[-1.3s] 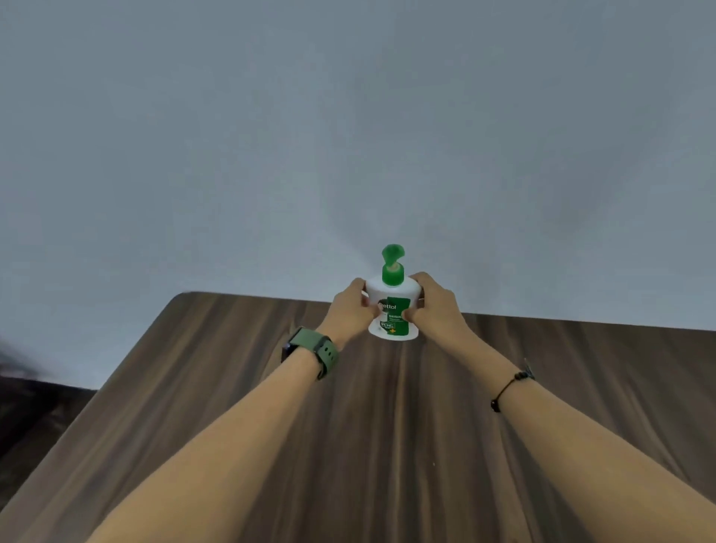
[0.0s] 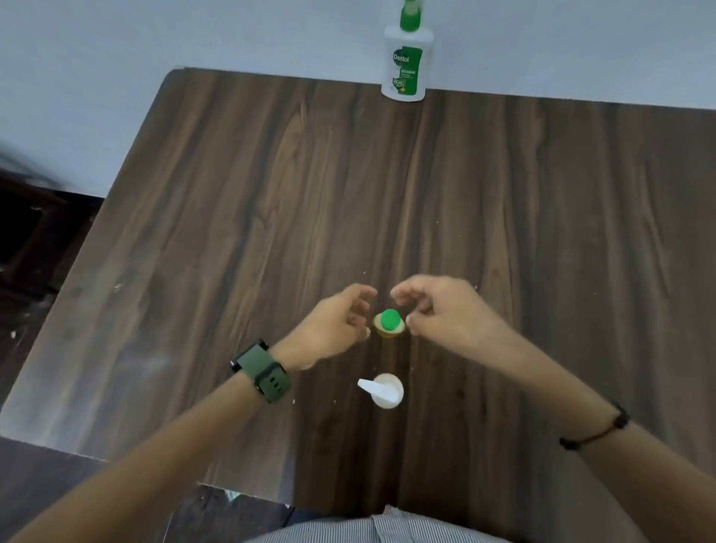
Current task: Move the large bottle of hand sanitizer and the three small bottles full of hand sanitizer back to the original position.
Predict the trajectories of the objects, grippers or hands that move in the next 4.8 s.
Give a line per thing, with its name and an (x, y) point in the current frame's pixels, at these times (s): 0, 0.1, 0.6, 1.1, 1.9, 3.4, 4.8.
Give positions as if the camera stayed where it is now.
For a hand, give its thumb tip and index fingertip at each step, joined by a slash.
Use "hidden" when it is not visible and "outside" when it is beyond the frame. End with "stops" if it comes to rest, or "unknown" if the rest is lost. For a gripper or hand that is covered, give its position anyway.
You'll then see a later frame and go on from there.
small yellow bottle with green cap: (389, 324) (391, 335) (407, 205) (476, 50) outside stops
small yellow bottle with white cap: hidden (444, 318) (444, 318) (444, 318) (444, 318) (539, 39) (519, 139)
small bottle with white pump: (386, 391) (386, 391) (386, 391) (386, 391) (386, 391) hidden (382, 364)
left hand: (367, 331)/(377, 294) (379, 345)/(389, 308) (394, 231)/(389, 220) (464, 68)/(461, 64) (447, 72)/(456, 67) (509, 80)/(513, 73) (389, 431)/(400, 393)
right hand: (410, 315)/(388, 293) (405, 344)/(386, 320) (409, 218)/(402, 203) (471, 77)/(470, 61) (480, 94)/(468, 82) (520, 75)/(520, 67) (394, 430)/(388, 393)

